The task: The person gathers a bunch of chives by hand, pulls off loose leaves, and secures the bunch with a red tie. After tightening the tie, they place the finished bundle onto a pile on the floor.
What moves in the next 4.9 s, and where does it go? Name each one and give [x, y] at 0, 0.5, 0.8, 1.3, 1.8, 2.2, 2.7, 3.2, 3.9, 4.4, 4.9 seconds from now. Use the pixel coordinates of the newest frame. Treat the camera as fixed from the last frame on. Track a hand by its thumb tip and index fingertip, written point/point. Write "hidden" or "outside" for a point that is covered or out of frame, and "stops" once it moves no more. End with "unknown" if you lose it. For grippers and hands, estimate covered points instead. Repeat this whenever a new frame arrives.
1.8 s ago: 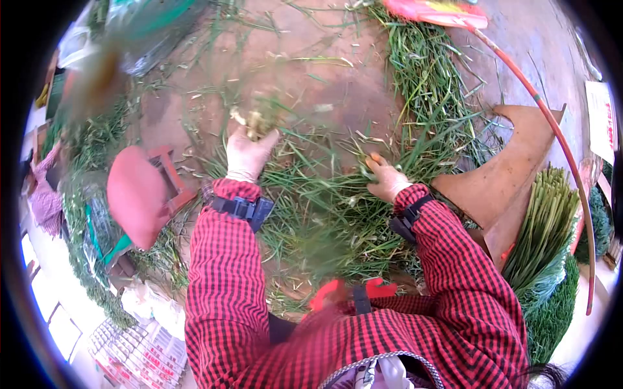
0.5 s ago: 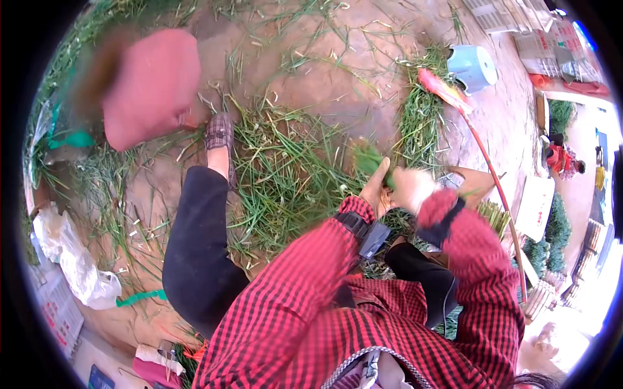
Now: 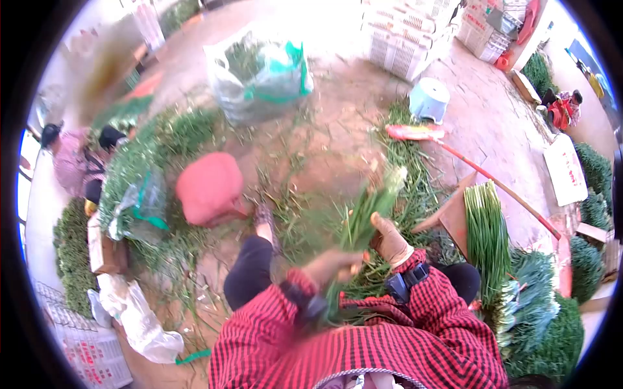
handful of green chives: [362, 224] [341, 298] [328, 297] [315, 287] [328, 316] [301, 289] [324, 291] [339, 296] [344, 328] [331, 311] [344, 326]
left hand: [362, 255]/[367, 256] [323, 330]/[320, 308] [312, 331]/[313, 326] [310, 321]/[307, 309] [315, 343]/[312, 324] [285, 324]/[286, 316] [319, 325]/[314, 314] [334, 333]/[332, 327] [325, 349]/[326, 334] [309, 339]/[310, 328] [324, 348]/[324, 340]
right hand: [375, 213]/[359, 214] [385, 258]/[380, 251] [449, 206]/[443, 205] [368, 290]/[373, 245] [356, 304]/[347, 291] [439, 255]/[431, 259] [356, 266]/[357, 250] [369, 257]/[363, 256] [370, 311]/[365, 303] [395, 275]/[396, 241] [372, 279]/[371, 275]

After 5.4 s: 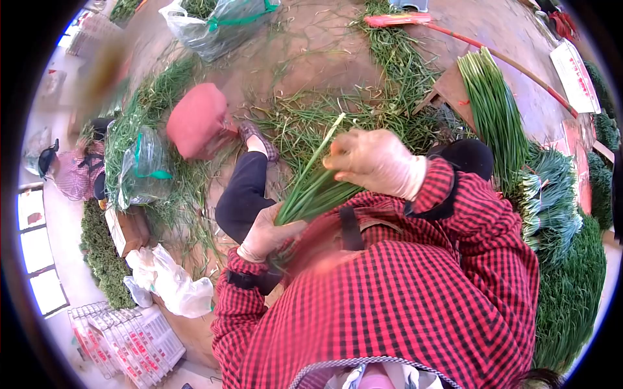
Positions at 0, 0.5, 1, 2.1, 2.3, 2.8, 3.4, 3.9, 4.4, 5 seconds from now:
handful of green chives: [316, 193] [322, 192] [320, 186] [322, 164] [323, 161] [313, 155] [322, 156] [296, 161] [299, 167] [304, 162]
left hand: [304, 225]/[307, 211] [301, 228]/[303, 218] [306, 222]/[304, 216] [299, 204]/[307, 214] [294, 200]/[315, 212] [302, 193]/[310, 195] [314, 188]/[319, 188] [276, 192]/[295, 201] [285, 202]/[293, 200] [304, 199]/[309, 192]
right hand: [341, 174]/[334, 163] [389, 126]/[389, 124] [347, 152]/[343, 147] [386, 106]/[370, 89] [372, 100]/[362, 103] [345, 142]/[348, 123] [357, 127]/[360, 124] [420, 98]/[424, 88] [385, 87]/[378, 85] [326, 137]/[320, 140]

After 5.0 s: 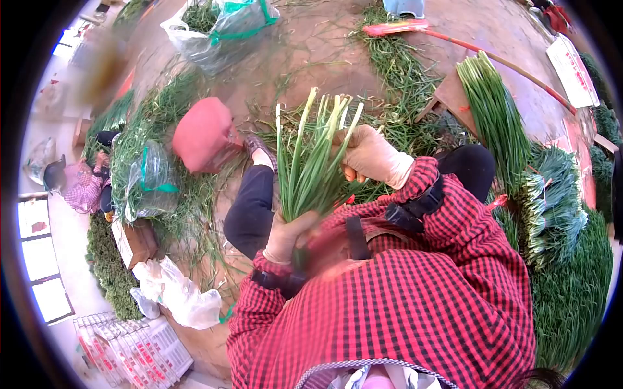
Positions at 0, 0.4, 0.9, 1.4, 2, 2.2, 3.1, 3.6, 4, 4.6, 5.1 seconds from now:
handful of green chives: [310, 175] [314, 178] [313, 170] [317, 175] [311, 176] [318, 178] [307, 180] [298, 180] [301, 163] [345, 136] [295, 154]
left hand: [311, 211]/[315, 204] [294, 200]/[316, 201] [294, 198]/[311, 205] [305, 202]/[318, 209] [295, 206]/[307, 212] [301, 211]/[310, 216] [284, 204]/[305, 211] [278, 201]/[301, 209] [307, 197]/[317, 190] [280, 127]/[291, 109] [252, 91]/[264, 100]
right hand: [330, 150]/[324, 153] [372, 125]/[370, 123] [350, 134]/[348, 110] [337, 143]/[339, 135] [381, 108]/[382, 89] [366, 103]/[362, 101] [393, 91]/[385, 97] [349, 145]/[338, 123] [344, 188]/[326, 174] [321, 162]/[320, 162] [338, 123]/[332, 115]

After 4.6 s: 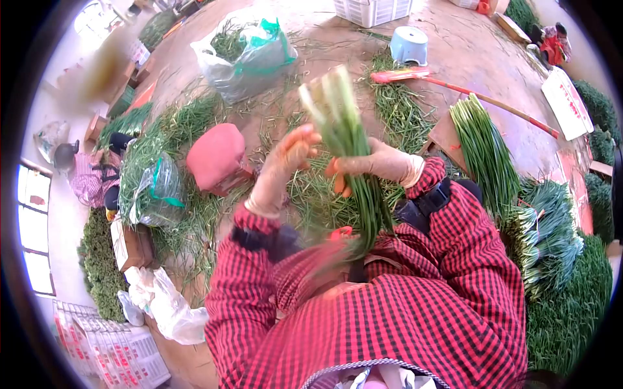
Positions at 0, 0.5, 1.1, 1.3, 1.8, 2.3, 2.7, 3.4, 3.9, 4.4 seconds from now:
handful of green chives: [352, 156] [312, 167] [296, 135] [305, 141] [290, 129] [309, 146] [313, 162] [331, 164] [315, 184] [331, 155]
left hand: [302, 143]/[311, 132] [285, 111]/[292, 121] [253, 83]/[260, 90] [279, 78]/[287, 87] [249, 78]/[267, 81] [279, 90]/[293, 102] [270, 100]/[295, 101] [317, 111]/[330, 117] [333, 146]/[342, 140] [335, 107]/[338, 104]
right hand: [333, 172]/[331, 177] [348, 147]/[343, 141] [358, 184]/[365, 181] [322, 150]/[314, 136] [355, 143]/[351, 126] [352, 144]/[347, 126] [346, 207]/[332, 184] [337, 160]/[338, 149] [386, 113]/[382, 109] [342, 161]/[358, 97]

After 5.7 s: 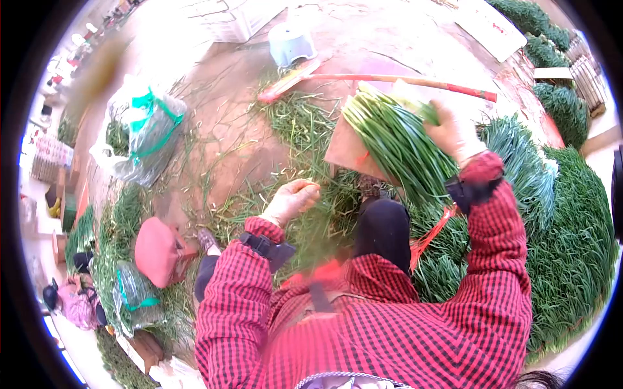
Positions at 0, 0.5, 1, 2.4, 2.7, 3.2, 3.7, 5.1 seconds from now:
handful of green chives: [428, 117] [416, 120] [414, 119] [410, 115] [405, 123] [381, 123] [398, 104] hidden
left hand: [314, 186]/[318, 187] [382, 126]/[376, 114] [350, 133]/[352, 133] [391, 103]/[385, 93] [349, 99]/[354, 104] [362, 124]/[361, 115] [323, 144]/[315, 139] [374, 120]/[373, 123]
right hand: [429, 120]/[429, 107] [405, 117]/[404, 111] [404, 119]/[404, 112] [401, 117]/[398, 104] [397, 127]/[393, 115] [373, 131]/[368, 121] [395, 110]/[400, 91] [378, 128]/[393, 100]

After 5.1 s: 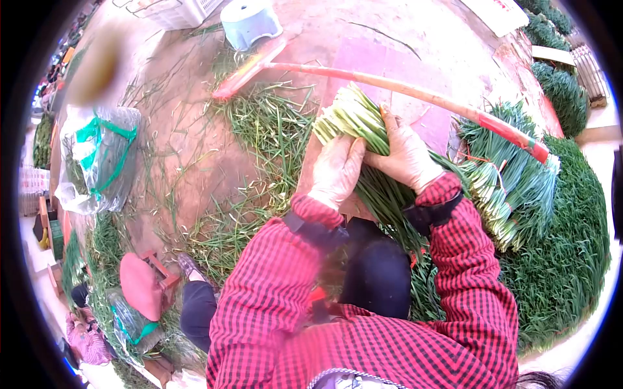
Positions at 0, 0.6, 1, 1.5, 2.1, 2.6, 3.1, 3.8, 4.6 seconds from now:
large bundle of green chives: [380, 165] [382, 163] [382, 163] [367, 172] [354, 163] [331, 183] [388, 190] stops
red tie: hidden hidden [408, 109] [389, 107] [360, 188] [370, 173] [363, 182] [362, 176] [361, 178]
left hand: [361, 143]/[359, 142] [338, 195]/[334, 189] [343, 188]/[340, 183] [346, 210]/[343, 193] [357, 196]/[360, 189] [362, 188]/[359, 189] [366, 195]/[368, 194] [364, 184]/[366, 188] [367, 184]/[365, 186]
right hand: [367, 151]/[388, 105] [434, 114]/[431, 115] [405, 116]/[412, 117] [386, 119]/[384, 112] [380, 135]/[377, 128] [365, 165]/[359, 154] [366, 178]/[364, 166] [373, 185]/[363, 163] [371, 179]/[364, 167]

